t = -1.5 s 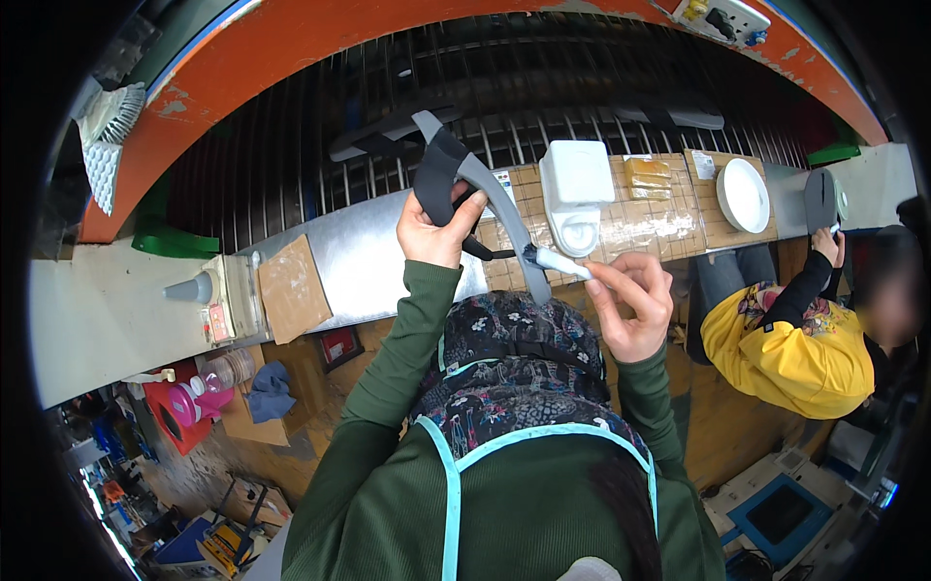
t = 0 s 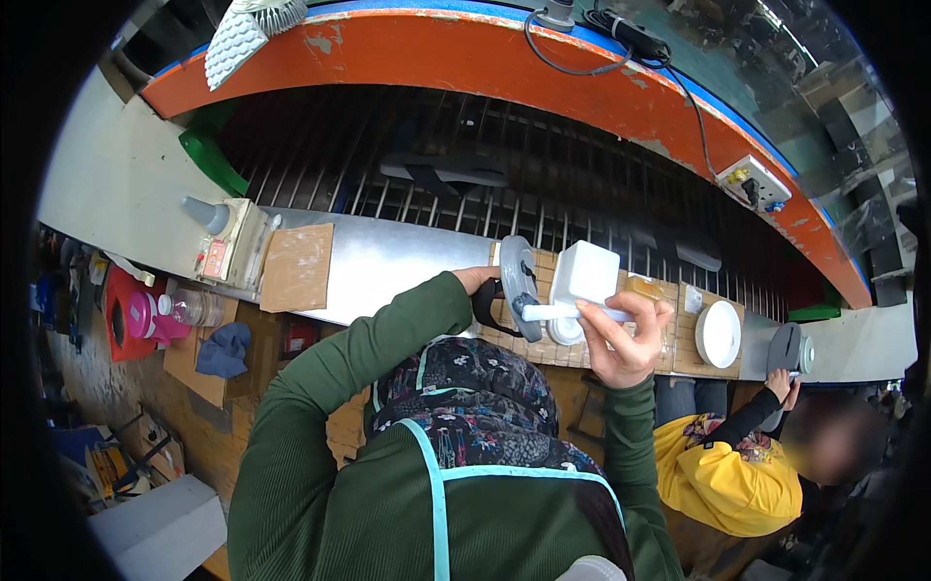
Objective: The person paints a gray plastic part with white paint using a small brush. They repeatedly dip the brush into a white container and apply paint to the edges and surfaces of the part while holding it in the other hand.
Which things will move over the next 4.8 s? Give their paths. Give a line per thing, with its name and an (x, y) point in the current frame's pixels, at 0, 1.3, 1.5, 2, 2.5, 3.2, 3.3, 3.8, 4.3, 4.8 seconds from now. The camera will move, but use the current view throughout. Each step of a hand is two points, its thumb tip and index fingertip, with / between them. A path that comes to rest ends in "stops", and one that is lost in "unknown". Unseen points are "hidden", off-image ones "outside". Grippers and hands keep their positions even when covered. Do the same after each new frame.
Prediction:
gray sandal with black strap: (516, 286) (509, 285) (499, 279) (507, 245) (503, 242) (507, 242) (506, 242) (504, 247) (497, 267) (518, 287)
small white-handled brush: (570, 311) (573, 324) (552, 296) (557, 309) (549, 321) (548, 328) (547, 329) (545, 345) (592, 323) (575, 297)
left hand: (510, 264)/(522, 285) (503, 265)/(512, 278) (484, 254)/(488, 245) (501, 257)/(487, 222) (500, 257)/(485, 224) (501, 260)/(491, 225) (502, 259)/(491, 222) (499, 252)/(492, 221) (495, 255)/(487, 241) (515, 279)/(514, 258)
right hand: (581, 322)/(583, 305) (589, 327)/(585, 311) (565, 313)/(567, 299) (562, 323)/(564, 310) (557, 333)/(559, 320) (562, 341)/(565, 325) (561, 344)/(564, 328) (561, 355)/(562, 341) (596, 337)/(575, 340) (594, 332)/(562, 324)

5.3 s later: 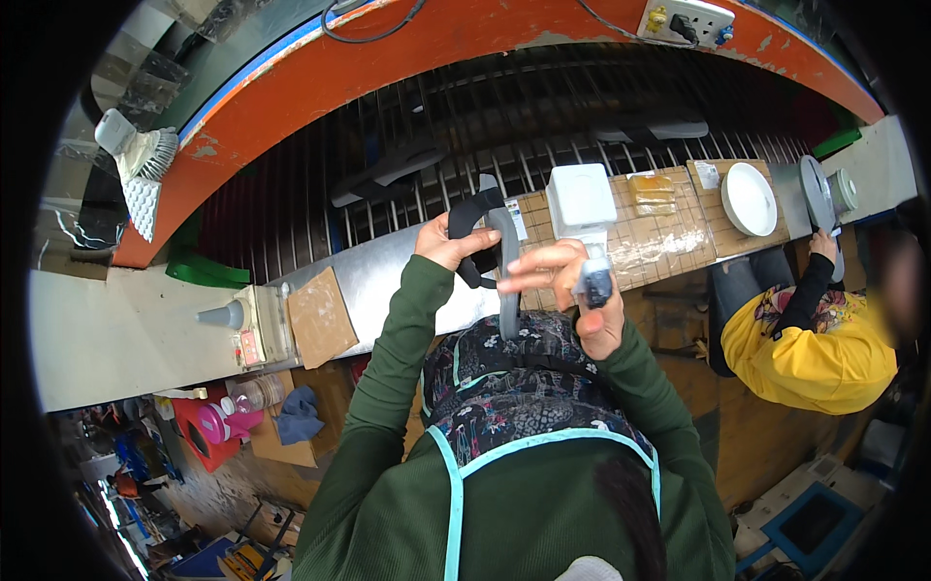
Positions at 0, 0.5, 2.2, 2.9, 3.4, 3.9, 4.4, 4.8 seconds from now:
gray sandal with black strap: (499, 247) (440, 229) (473, 215) (504, 224) (382, 236) (315, 240) hidden hidden
small white-handled brush: (596, 282) (644, 265) (544, 259) (581, 155) (468, 194) (415, 178) (455, 171) (477, 183)
left hand: (490, 235)/(485, 222) (395, 257)/(417, 232) (471, 257)/(449, 211) (466, 258)/(479, 196) (342, 250)/(348, 217) (284, 243)/(289, 238) (265, 244)/(265, 252) (262, 248)/(256, 261)
right hand: (603, 328)/(531, 283) (638, 276)/(648, 268) (551, 255)/(554, 246) (582, 182)/(590, 165) (476, 207)/(473, 187) (425, 192)/(425, 184) (462, 187)/(465, 182) (468, 197)/(472, 193)

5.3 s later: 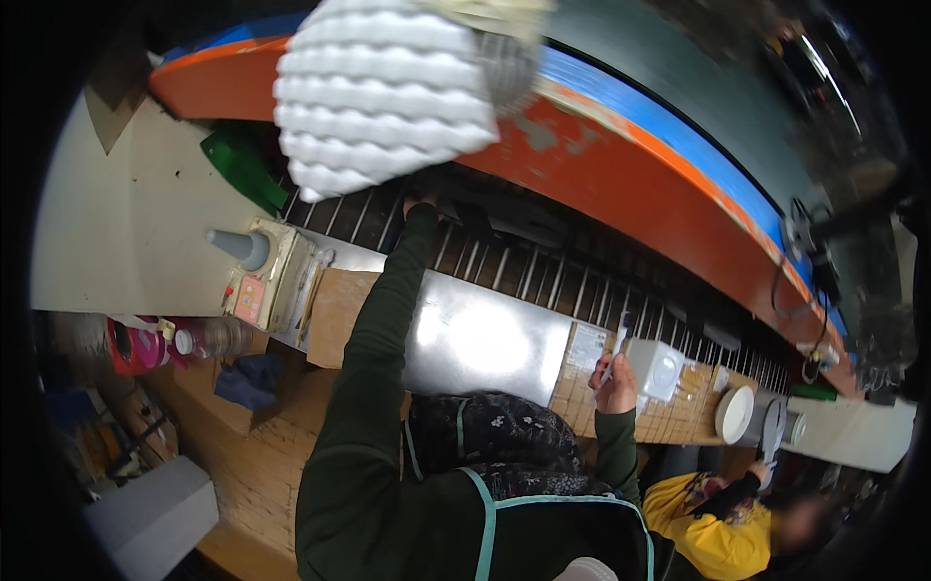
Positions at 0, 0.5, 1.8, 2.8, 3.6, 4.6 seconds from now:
gray sandal with black strap: (498, 218) (649, 383) (663, 464) (691, 451) (683, 428) (696, 439)
small white-handled brush: (617, 346) (691, 412) (631, 434) (617, 419) (693, 430) (753, 385)
left hand: (435, 182)/(413, 189) (548, 321)/(554, 320) (468, 383)/(525, 359) (477, 387)/(553, 366) (624, 447)/(640, 384) (618, 461)/(644, 406)
right hand: (622, 356)/(606, 356) (701, 410)/(680, 409) (633, 433)/(631, 433) (624, 422)/(620, 424) (688, 440)/(702, 431) (748, 397)/(757, 387)

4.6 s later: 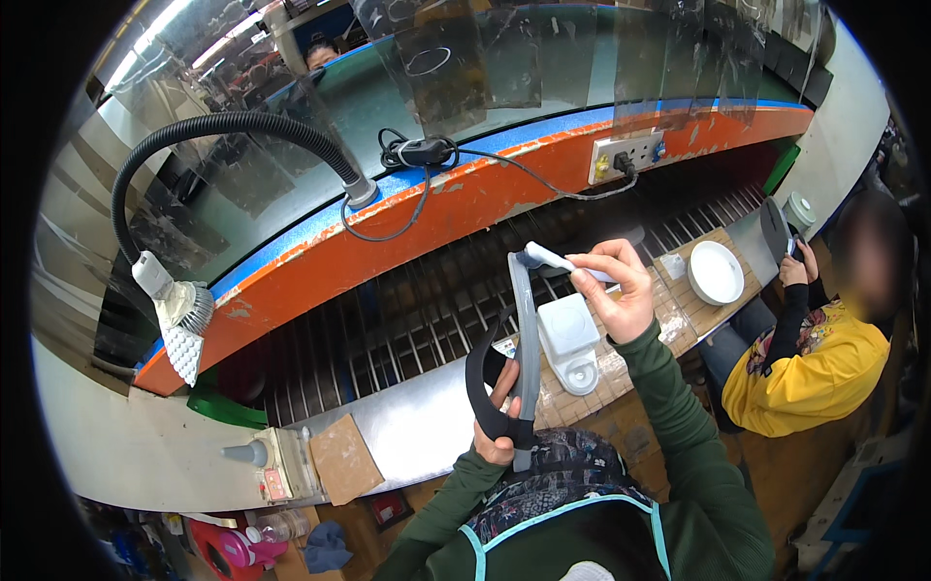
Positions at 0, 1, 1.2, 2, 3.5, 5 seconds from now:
gray sandal with black strap: (521, 363) (514, 371) (514, 372) (505, 377) (500, 383) (492, 365)
small white-handled brush: (564, 263) (567, 292) (564, 295) (557, 301) (548, 316) (534, 346)
left hand: (503, 431)/(511, 371) (485, 434)/(518, 378) (488, 438)/(503, 368) (473, 424)/(494, 365) (462, 416)/(489, 366) (449, 392)/(479, 338)
right hand: (575, 276)/(572, 259) (579, 293)/(570, 280) (578, 297)/(568, 284) (571, 302)/(564, 290) (561, 320)/(554, 306) (554, 341)/(544, 330)

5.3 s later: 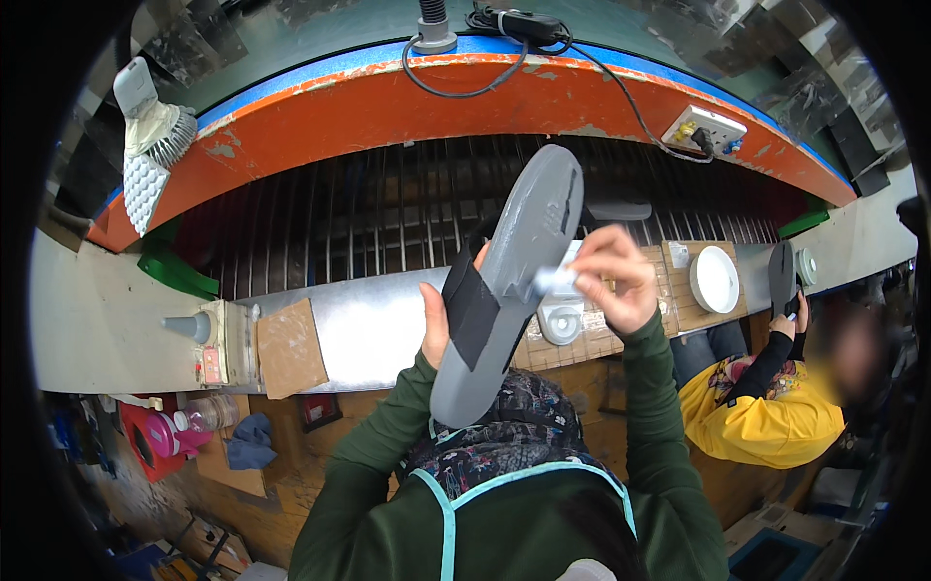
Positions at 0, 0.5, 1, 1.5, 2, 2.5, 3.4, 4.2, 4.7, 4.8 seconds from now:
gray sandal with black strap: (506, 286) (495, 288) (497, 291) (494, 283) (507, 289) (518, 289) (519, 289) (511, 281) (516, 294) (501, 308)
small white-handled brush: (563, 277) (521, 319) (537, 318) (533, 337) (543, 311) (562, 295) (559, 309) (543, 337) (577, 344) (602, 321)
left hand: (414, 280)/(491, 243) (407, 276)/(477, 247) (415, 277)/(487, 261) (433, 284)/(465, 240) (466, 293)/(490, 252) (480, 290)/(505, 258) (482, 283)/(508, 251) (470, 265)/(499, 235) (445, 266)/(506, 259) (424, 284)/(485, 272)
right hand: (579, 271)/(574, 255) (547, 309)/(545, 291) (563, 316)/(560, 303) (543, 353)/(537, 339) (556, 326)/(556, 310) (574, 309)/(581, 292) (571, 321)/(574, 303) (559, 342)/(558, 326) (587, 350)/(581, 338) (605, 341)/(600, 333)

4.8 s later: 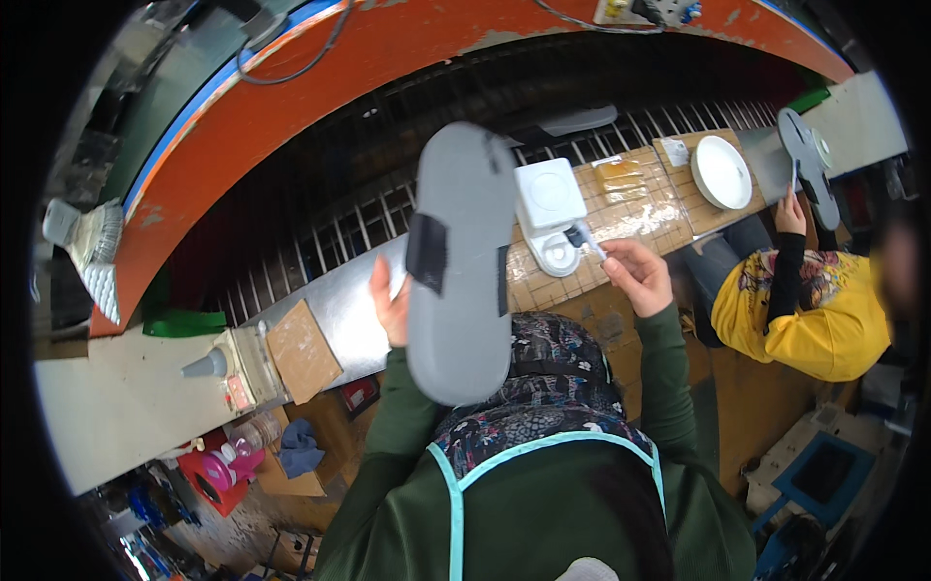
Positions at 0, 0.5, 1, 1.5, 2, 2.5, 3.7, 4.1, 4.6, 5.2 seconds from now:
gray sandal with black strap: (463, 263) (416, 288) (438, 238) (447, 237) (456, 233) (469, 233) (476, 241) (472, 237) (463, 237) (461, 243)
small white-handled brush: (594, 245) (584, 261) (576, 279) (549, 295) (540, 273) (542, 264) (549, 277) (548, 281) (547, 290) (542, 291)
left hand: (371, 263)/(435, 229) (417, 309)/(370, 260) (491, 305)/(383, 202) (505, 325)/(417, 201) (513, 328)/(439, 208) (513, 335)/(461, 204) (506, 352)/(459, 201) (501, 342)/(456, 193) (492, 331)/(438, 185) (485, 302)/(428, 187)
right hand: (602, 268)/(596, 259) (589, 265)/(591, 262) (592, 292)/(588, 279) (572, 304)/(566, 290) (570, 287)/(564, 269) (570, 276)/(566, 257) (574, 280)/(569, 264) (575, 280)/(568, 264) (574, 287)/(566, 273) (571, 287)/(562, 272)

